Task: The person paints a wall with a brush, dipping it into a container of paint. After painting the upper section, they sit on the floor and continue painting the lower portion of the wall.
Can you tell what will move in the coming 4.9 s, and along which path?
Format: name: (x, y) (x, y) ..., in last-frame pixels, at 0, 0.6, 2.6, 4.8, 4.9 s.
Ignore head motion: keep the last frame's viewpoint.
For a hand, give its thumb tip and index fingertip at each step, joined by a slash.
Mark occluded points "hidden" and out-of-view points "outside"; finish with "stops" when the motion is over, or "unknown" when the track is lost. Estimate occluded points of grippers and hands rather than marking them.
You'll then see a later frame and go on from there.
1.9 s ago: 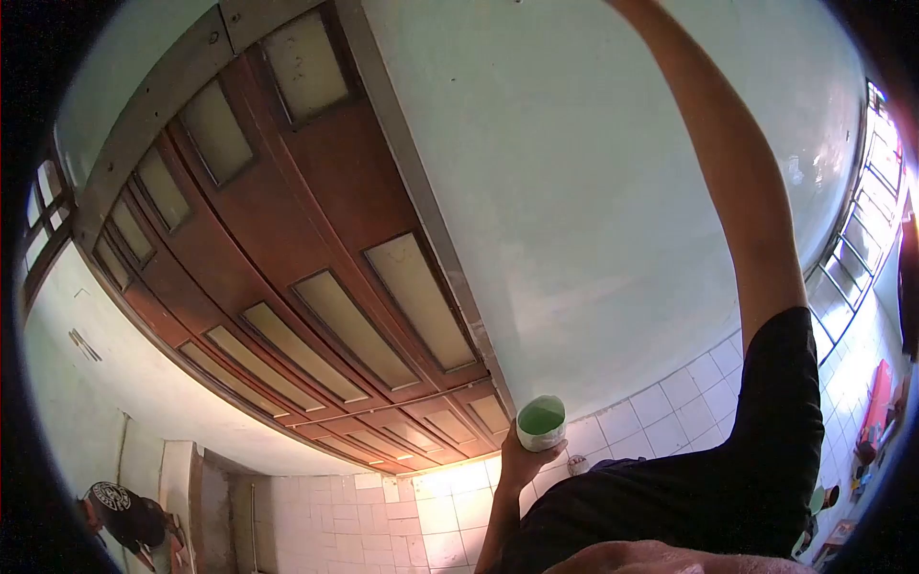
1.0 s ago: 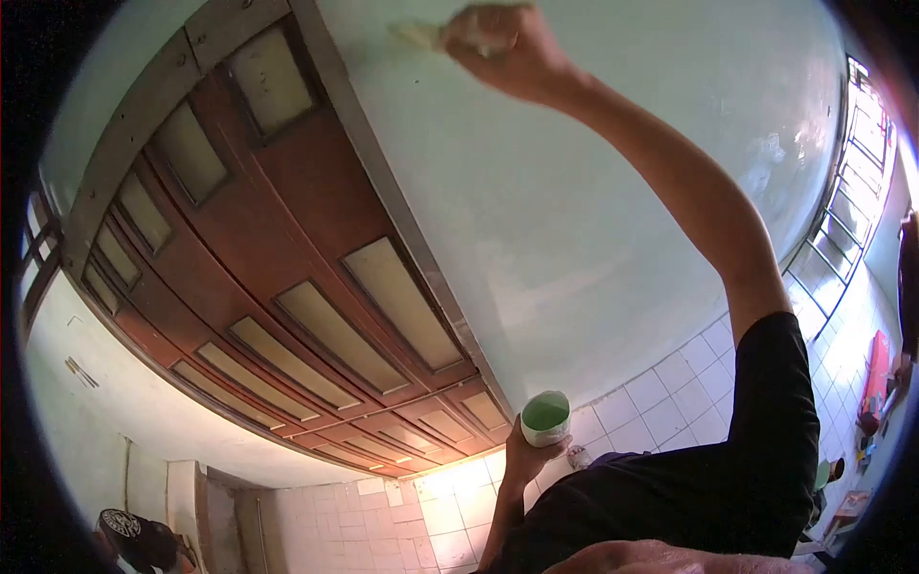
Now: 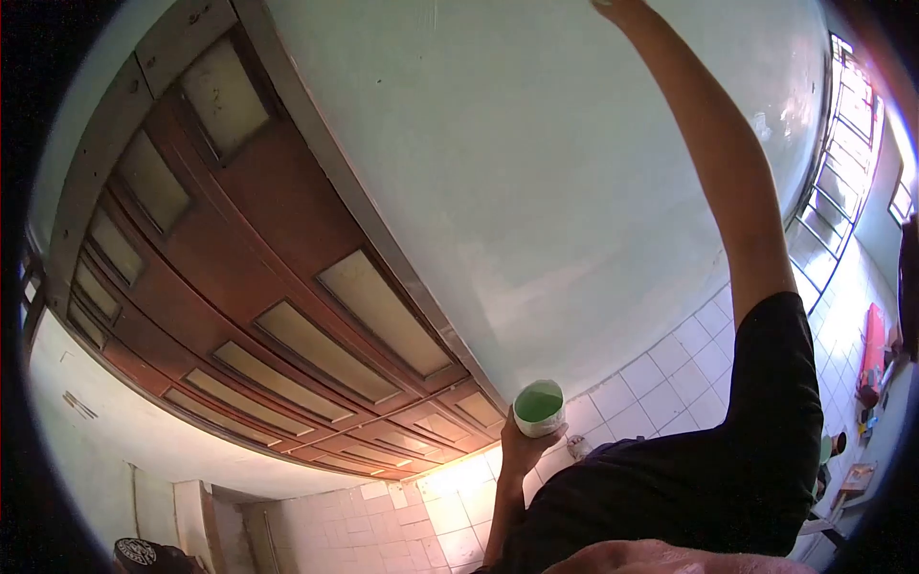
white container of green paint: (545, 411) (549, 407) (557, 399) hidden (563, 402)

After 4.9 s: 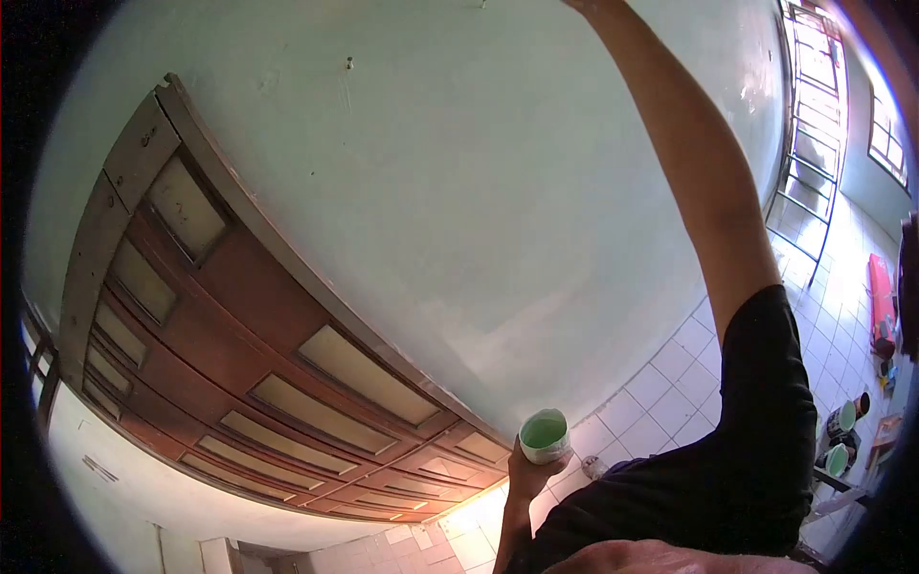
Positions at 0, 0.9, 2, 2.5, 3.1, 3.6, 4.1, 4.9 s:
white container of green paint: (544, 436) (546, 428) (534, 485) (559, 491) (632, 460) (622, 505) (586, 547) (597, 541)
paint-covered flat brush: hidden (466, 23) (593, 85) (561, 364) (666, 410) (636, 501) (591, 551) (609, 560)
left hand: (569, 454)/(544, 432) (570, 447)/(544, 424) (562, 501)/(532, 476) (585, 501)/(552, 484) (652, 466)/(622, 449) (641, 517)/(611, 492) (610, 555)/(578, 533) (619, 555)/(591, 532)
right hand: outside (477, 21)/(471, 24) (583, 92)/(579, 94) (563, 369)/(559, 368) (675, 405)/(672, 396) (644, 498)/(638, 493) (597, 555)/(596, 548) (631, 563)/(624, 562)

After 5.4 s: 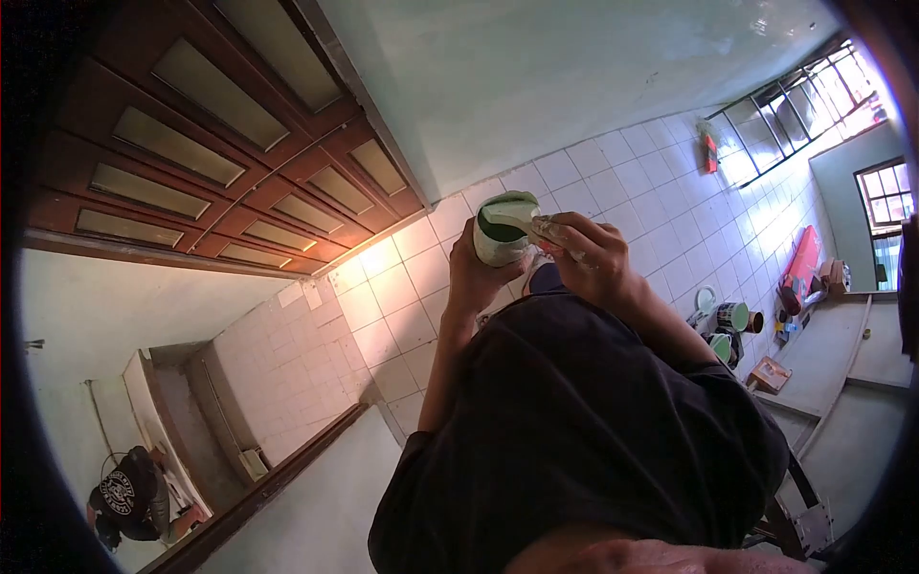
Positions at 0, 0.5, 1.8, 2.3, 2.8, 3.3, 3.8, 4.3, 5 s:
white container of green paint: (504, 231) (502, 217) (496, 116) (498, 111) (492, 111) (491, 112) (445, 132) (432, 143) (422, 146)
paint-covered flat brush: (526, 218) (523, 194) (526, 74) (521, 92) (516, 83) (536, 41) (458, 32) (538, 16) (458, 32)
left hand: (528, 259)/(498, 220) (522, 246)/(494, 202) (518, 132)/(492, 103) (522, 124)/(492, 99) (518, 120)/(484, 100) (517, 125)/(483, 106) (479, 141)/(449, 128) (465, 148)/(433, 139) (455, 147)/(422, 139)
right hand: (552, 243)/(543, 229) (543, 206)/(548, 196) (549, 49)/(546, 44) (540, 72)/(529, 77) (542, 69)/(533, 71) (554, 50)/(548, 48) (461, 58)/(459, 52) (542, 32)/(542, 26) (471, 54)/(466, 48)

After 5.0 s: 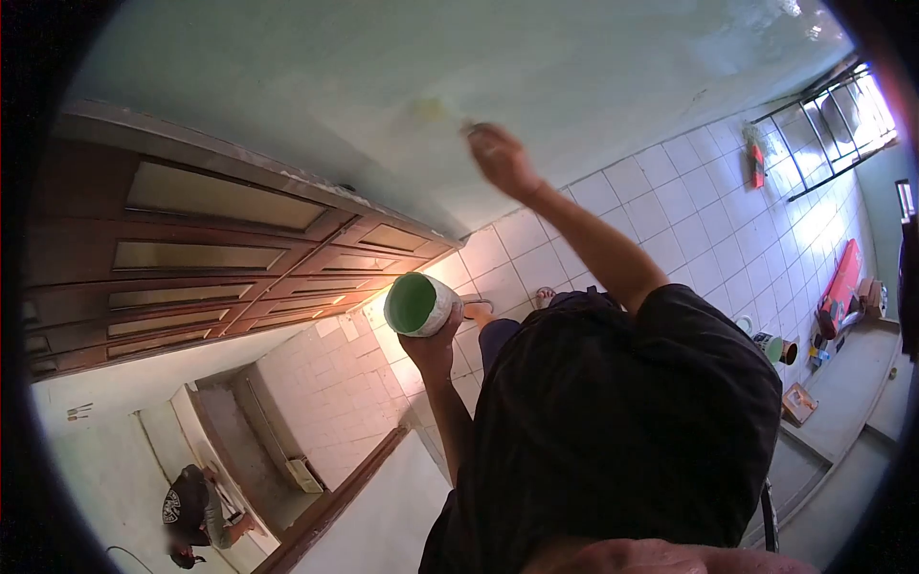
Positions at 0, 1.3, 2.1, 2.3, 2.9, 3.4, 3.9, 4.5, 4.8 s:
white container of green paint: (421, 306) (427, 319) (421, 336) (416, 344) (429, 332) (427, 332) (447, 325) (490, 285) (513, 283)
paint-covered flat brush: (451, 119) (559, 73) (521, 112) (440, 112) (536, 62) (378, 149) (648, 44) (549, 72) (621, 149)
left hand: (458, 307)/(421, 291) (465, 323)/(430, 306) (457, 339)/(422, 324) (453, 343)/(417, 329) (467, 335)/(433, 318) (468, 336)/(428, 315) (486, 333)/(451, 312) (524, 304)/(490, 262) (537, 311)/(514, 262)
right hand: (472, 150)/(465, 143) (543, 97)/(544, 92) (512, 133)/(511, 123) (439, 145)/(437, 135) (540, 90)/(537, 82) (407, 165)/(402, 161) (625, 54)/(626, 47) (552, 107)/(548, 93) (632, 148)/(631, 151)

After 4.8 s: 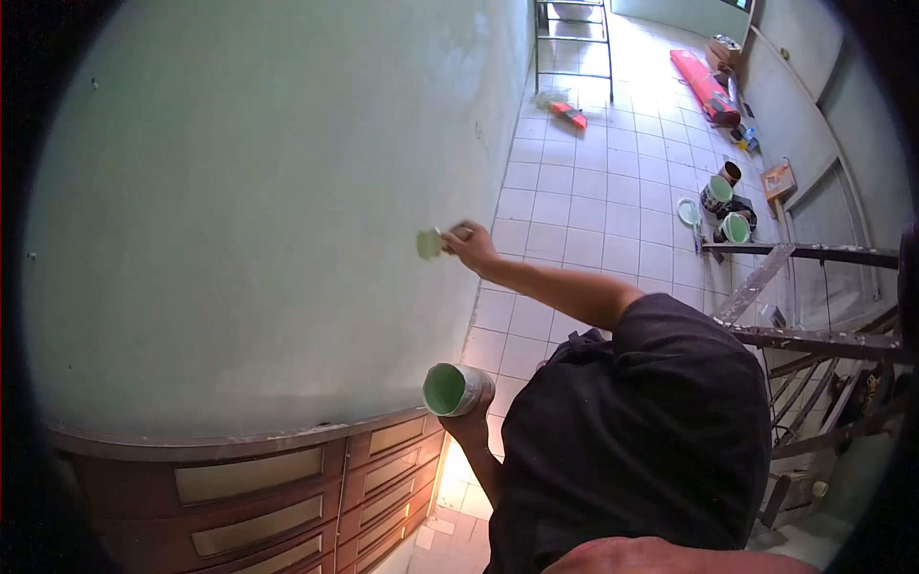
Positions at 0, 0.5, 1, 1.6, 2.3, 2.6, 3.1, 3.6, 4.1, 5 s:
white container of green paint: (455, 389) (432, 435) (404, 473) (384, 482) stops
paint-covered flat brush: (438, 243) (462, 340) (387, 397) (342, 343) (323, 396) (338, 320) (302, 411) (290, 392) (296, 330) (282, 317)
left hand: (487, 390)/(445, 377) (466, 443)/(434, 424) (433, 477)/(399, 464) (409, 478)/(382, 472) (420, 477)/(389, 469) stops
right hand: (441, 235)/(446, 236) (489, 346)/(483, 345) (400, 403)/(401, 396) (358, 354)/(356, 344) (338, 397)/(336, 392) (346, 344)/(342, 335) (315, 408)/(315, 405) (305, 406)/(308, 410) (310, 338)/(308, 337) (292, 337)/(290, 327)

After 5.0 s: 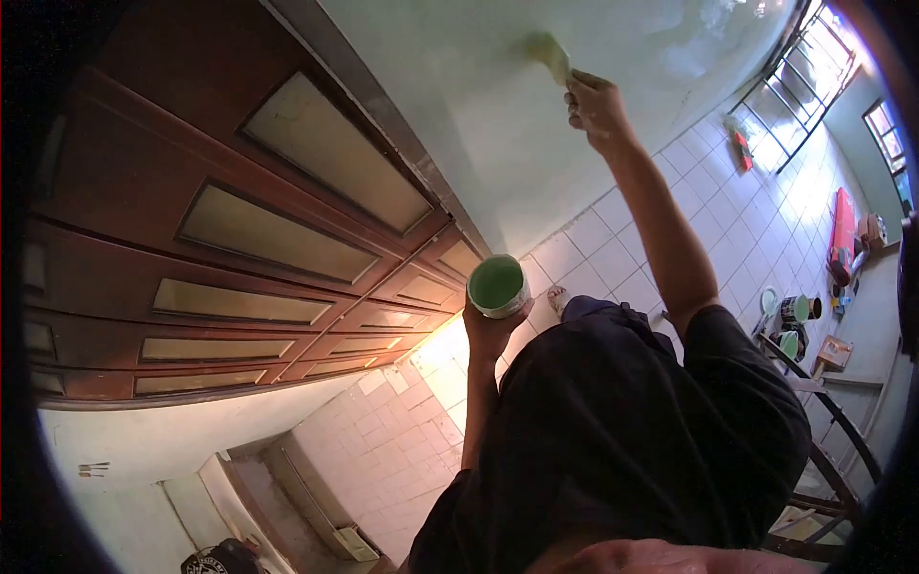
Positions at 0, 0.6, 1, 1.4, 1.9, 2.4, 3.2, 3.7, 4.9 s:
white container of green paint: (498, 287) (507, 281) (501, 282) (503, 283) (502, 280) (504, 285) (540, 308) (613, 299) (668, 394)
paint-covered flat brush: (557, 62) (436, 107) (555, 34) (421, 95) (586, 23) (458, 124) (545, 196) (643, 251) (698, 331)
left hand: (531, 302)/(497, 274) (538, 300)/(508, 270) (533, 299)/(502, 271) (535, 301)/(506, 272) (533, 298)/(504, 269) (536, 303)/(508, 274) (565, 331)/(541, 295) (633, 327)/(614, 287) (683, 411)/(662, 383)
right hand: (555, 82)/(547, 76) (472, 102)/(450, 99) (553, 53)/(538, 53) (445, 102)/(431, 111) (588, 34)/(576, 28) (494, 134)/(482, 126) (562, 213)/(552, 212) (653, 263)/(642, 269) (716, 335)/(709, 349)

